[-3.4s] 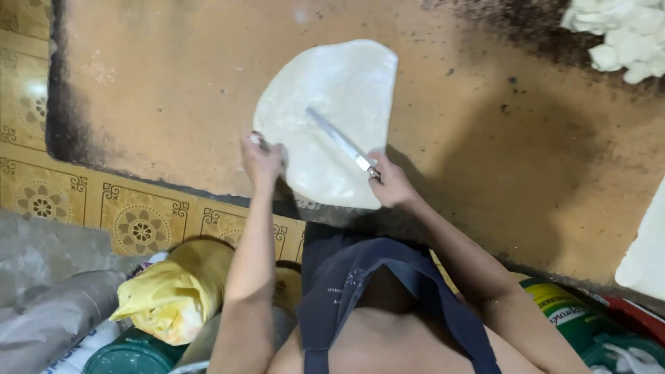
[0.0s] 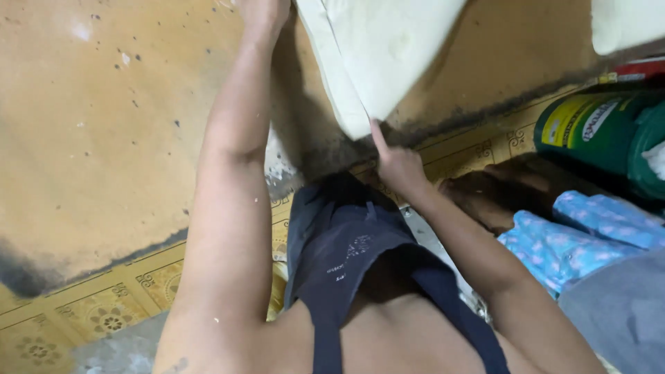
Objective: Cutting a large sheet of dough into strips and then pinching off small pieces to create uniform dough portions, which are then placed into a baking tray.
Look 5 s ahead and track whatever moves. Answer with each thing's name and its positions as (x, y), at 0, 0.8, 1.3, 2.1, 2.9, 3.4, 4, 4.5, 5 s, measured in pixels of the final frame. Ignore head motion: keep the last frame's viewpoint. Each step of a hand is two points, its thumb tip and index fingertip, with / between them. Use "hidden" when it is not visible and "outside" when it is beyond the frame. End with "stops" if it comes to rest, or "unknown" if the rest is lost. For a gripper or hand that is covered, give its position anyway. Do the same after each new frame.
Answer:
long kitchen knife: (361, 102) (387, 127) (405, 143) (416, 127) (407, 39) (421, 3) (447, 109) (505, 56) outside
rounded slab of dough: (376, 47) (371, 26) (371, 26) (371, 26) (371, 26) (365, 18) (376, 29) (376, 39) (375, 24)
left hand: (288, 8)/outside (268, 68)/(259, 69) (268, 67)/(258, 72) (267, 66)/(256, 72) (297, 4)/(287, 5) outside outside outside outside
right hand: (387, 160)/(373, 120) outside (428, 184)/(420, 153) (436, 180)/(424, 143) (426, 75)/(416, 36) (437, 36)/outside (476, 151)/(468, 116) outside (537, 99)/(557, 68)

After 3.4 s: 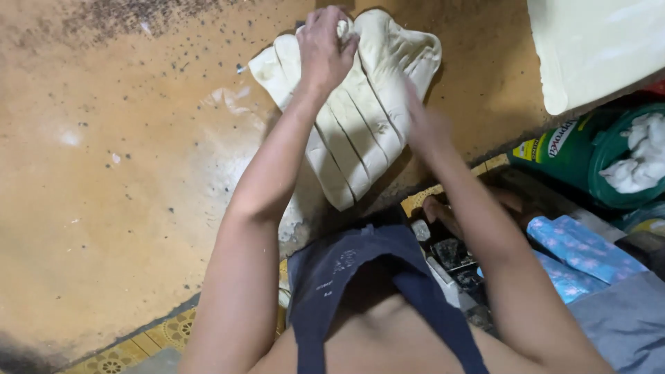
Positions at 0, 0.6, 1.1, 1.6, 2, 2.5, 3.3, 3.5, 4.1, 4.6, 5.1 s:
long kitchen knife: (401, 81) (432, 167) (480, 122) (537, 69) (589, 19) stops
rounded slab of dough: (351, 102) (363, 112) (365, 118) (363, 104) (348, 97) stops
short dough strip: hidden hidden (437, 45) (426, 63) (433, 47) (440, 68) (476, 69) (462, 67) (454, 68) (481, 113) (452, 57)
small dough piece: hidden hidden hidden hidden hidden hidden hidden (470, 62) outside stops
small dough piece: hidden hidden hidden hidden hidden hidden hidden hidden hidden (457, 28) outside
left hand: (355, 36)/(350, 23) (358, 60)/(373, 32) (396, 40)/(396, 31) (394, 29)/(393, 17) (455, 62)/(442, 64) (472, 94)/(453, 58) (501, 77)/(494, 48) (468, 87)/(460, 80) (472, 74)/(480, 49) (500, 120)/(514, 102) (446, 88)/(446, 86)
right hand: (418, 122)/(405, 77) (459, 210)/(451, 179) (429, 69)/(415, 21) (509, 165)/(524, 136) (449, 62)/(449, 50) (452, 77)/(467, 60) (495, 75)/(504, 50) (483, 65)/(493, 58) (474, 82)/(489, 47) (449, 48)/(475, 29) (466, 37)/(474, 41)

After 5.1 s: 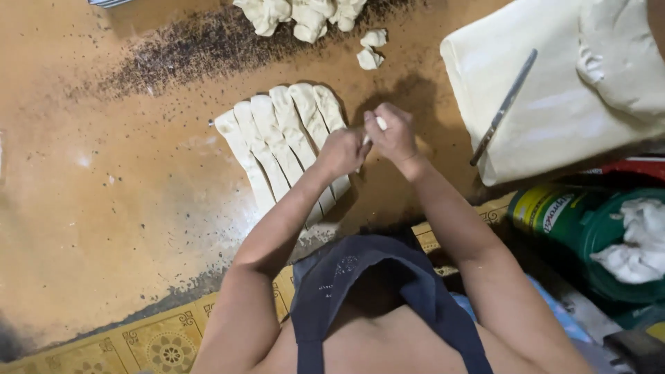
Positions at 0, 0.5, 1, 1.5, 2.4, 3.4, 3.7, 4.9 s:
dough strip: (331, 110) (336, 132) (365, 143) (346, 127) (335, 125) (327, 147) (330, 129) (356, 143)
left hand: (361, 154)/(360, 153) (325, 111)/(324, 95) (382, 173)/(382, 154) (360, 150)/(357, 114) (335, 139)/(338, 136) (324, 158)/(322, 103) (332, 143)/(339, 115) (348, 146)/(347, 143)
right hand: (363, 116)/(374, 120) (317, 93)/(315, 76) (352, 142)/(370, 131) (336, 144)/(332, 117) (330, 127)/(336, 112) (334, 140)/(346, 114) (323, 143)/(320, 123) (357, 116)/(377, 84)

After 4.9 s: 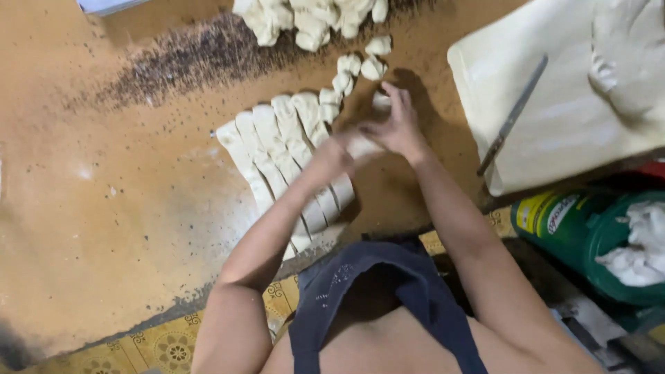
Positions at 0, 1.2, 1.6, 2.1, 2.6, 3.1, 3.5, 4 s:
dough strip: (316, 130) (322, 153) (383, 155) (319, 185) (345, 100) (298, 170) (315, 150) (295, 163)
left hand: (353, 152)/(352, 149) (332, 182)/(311, 151) (351, 185)/(341, 160) (383, 199)/(375, 140) (354, 116)/(354, 81) (362, 170)/(360, 168) (332, 146)/(336, 123) (321, 164)/(317, 106)
right hand: (362, 122)/(383, 88) (301, 126)/(310, 112) (406, 146)/(417, 135) (347, 177)/(361, 174) (354, 93)/(342, 67) (352, 121)/(368, 111) (317, 151)/(318, 132) (323, 153)/(325, 135)

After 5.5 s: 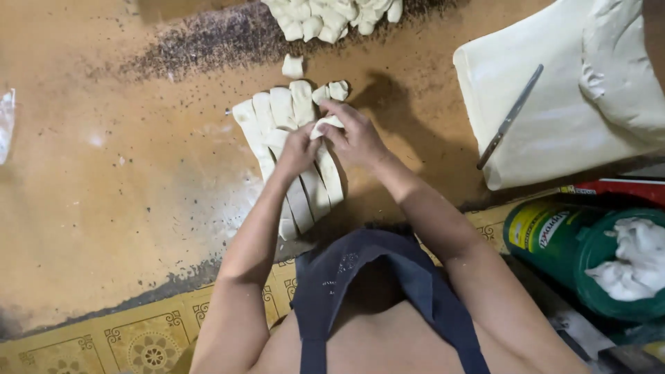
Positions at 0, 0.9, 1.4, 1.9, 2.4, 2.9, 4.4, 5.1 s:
dough strip: (317, 130) (326, 126) (354, 169) (335, 125) (366, 178) (346, 127) hidden hidden
left hand: (323, 137)/(326, 122) (327, 140)/(332, 129) (362, 163)/(362, 163) (337, 133)/(347, 113) (374, 171)/(374, 173) (347, 137)/(355, 118) (335, 146)/(327, 120) (373, 62)/(357, 47)
right hand: (319, 135)/(318, 115) (330, 130)/(328, 112) (357, 123)/(369, 117) (334, 130)/(331, 111) (360, 123)/(375, 116) (337, 136)/(340, 114) (370, 131)/(387, 91) outside

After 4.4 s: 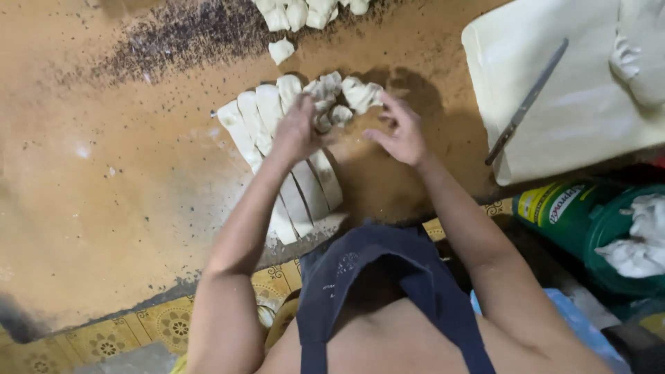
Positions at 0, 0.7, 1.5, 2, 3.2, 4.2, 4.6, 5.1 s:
dough strip: (322, 171) (322, 171) (313, 130) (395, 137) (352, 146) (328, 158) (314, 162) (329, 162)
small dough piece: hidden hidden hidden hidden (368, 149) (388, 85) stops
small dough piece: hidden hidden hidden hidden hidden (390, 176) (358, 123) (358, 123)
left hand: (329, 147)/(318, 119) (364, 61)/(346, 40) (328, 190)/(299, 149) (361, 200)/(341, 167) (376, 159)/(374, 143) (373, 158)/(372, 151) (359, 160)/(356, 115) (382, 192)/(389, 182)
right hand: (365, 133)/(383, 88) outside (324, 132)/(335, 123) (445, 116)/(462, 115) (360, 158)/(358, 139) (361, 147)/(371, 139) (355, 158)/(356, 141) (367, 135)/(384, 106)

